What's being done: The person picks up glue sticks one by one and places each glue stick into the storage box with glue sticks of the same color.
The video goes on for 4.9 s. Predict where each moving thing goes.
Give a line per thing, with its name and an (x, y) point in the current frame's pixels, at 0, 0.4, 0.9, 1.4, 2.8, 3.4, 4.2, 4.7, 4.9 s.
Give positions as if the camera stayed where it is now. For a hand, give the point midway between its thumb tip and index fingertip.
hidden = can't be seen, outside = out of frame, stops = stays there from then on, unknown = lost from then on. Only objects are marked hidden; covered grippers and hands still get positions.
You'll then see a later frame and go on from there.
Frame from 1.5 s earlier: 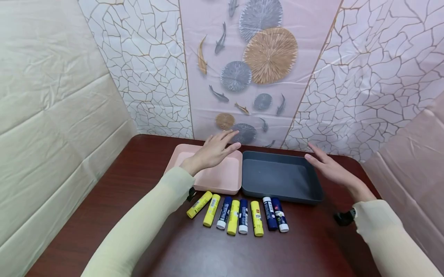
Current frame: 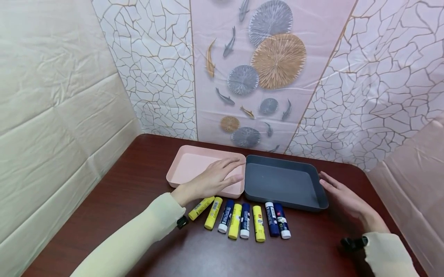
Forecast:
yellow glue stick: (201, 209) (201, 209) (201, 209) (201, 209) (201, 209) (216, 205) stops
left hand: (247, 168) (246, 174) (245, 182) (242, 189) (222, 201) (216, 203) stops
right hand: (323, 175) (322, 178) (322, 182) stops

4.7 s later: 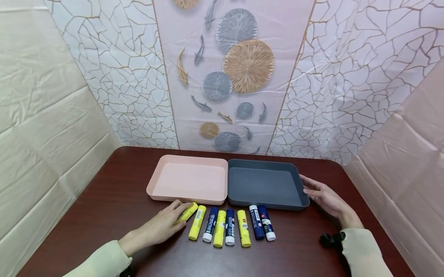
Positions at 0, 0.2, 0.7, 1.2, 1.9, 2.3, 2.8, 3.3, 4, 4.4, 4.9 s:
yellow glue stick: (187, 214) (187, 214) (186, 213) (188, 204) (190, 188) (193, 178) (191, 171) (192, 162) (200, 157) (201, 156) (203, 162)
left hand: (196, 211) (196, 211) (194, 210) (195, 202) (198, 186) (200, 176) (198, 169) (199, 160) (207, 156) (208, 155) (210, 162)

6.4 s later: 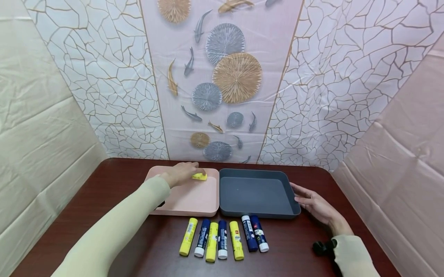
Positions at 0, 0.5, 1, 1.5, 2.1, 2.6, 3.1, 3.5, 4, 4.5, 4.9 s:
left hand: (204, 175) (205, 176) (204, 173) (203, 172) (206, 171) (205, 176) (206, 191) (205, 200) (207, 205) (211, 215) (213, 221)

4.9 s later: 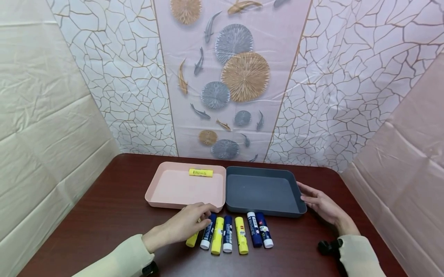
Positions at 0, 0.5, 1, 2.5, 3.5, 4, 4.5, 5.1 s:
blue glue stick with white end: (208, 232) (208, 232) (208, 232) (209, 232) (210, 223) (215, 211) (226, 191) (241, 178)
left hand: (219, 215) (220, 218) (223, 223) (221, 221) (223, 215) (228, 204) (237, 189) (252, 176)

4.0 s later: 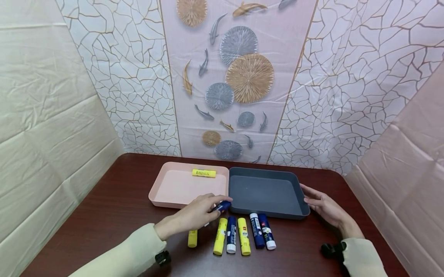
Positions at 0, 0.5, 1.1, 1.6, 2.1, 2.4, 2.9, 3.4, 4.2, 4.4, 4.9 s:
blue glue stick with white end: (218, 211) (229, 191) (245, 178) (251, 174) (256, 172) (256, 172) (253, 176) (254, 180) (251, 180) stops
left hand: (231, 205) (240, 190) (255, 177) (264, 172) (269, 169) (269, 170) (265, 175) (265, 180) (260, 177) (259, 174) (263, 166)

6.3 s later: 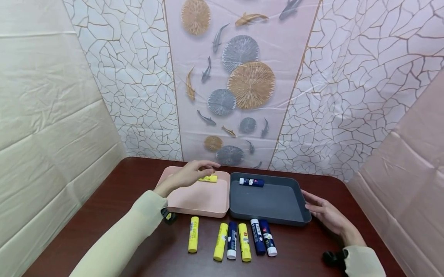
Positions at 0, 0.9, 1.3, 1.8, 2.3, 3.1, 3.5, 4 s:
left hand: (221, 168) (202, 198) (202, 210) (202, 218) (207, 226) (206, 231) stops

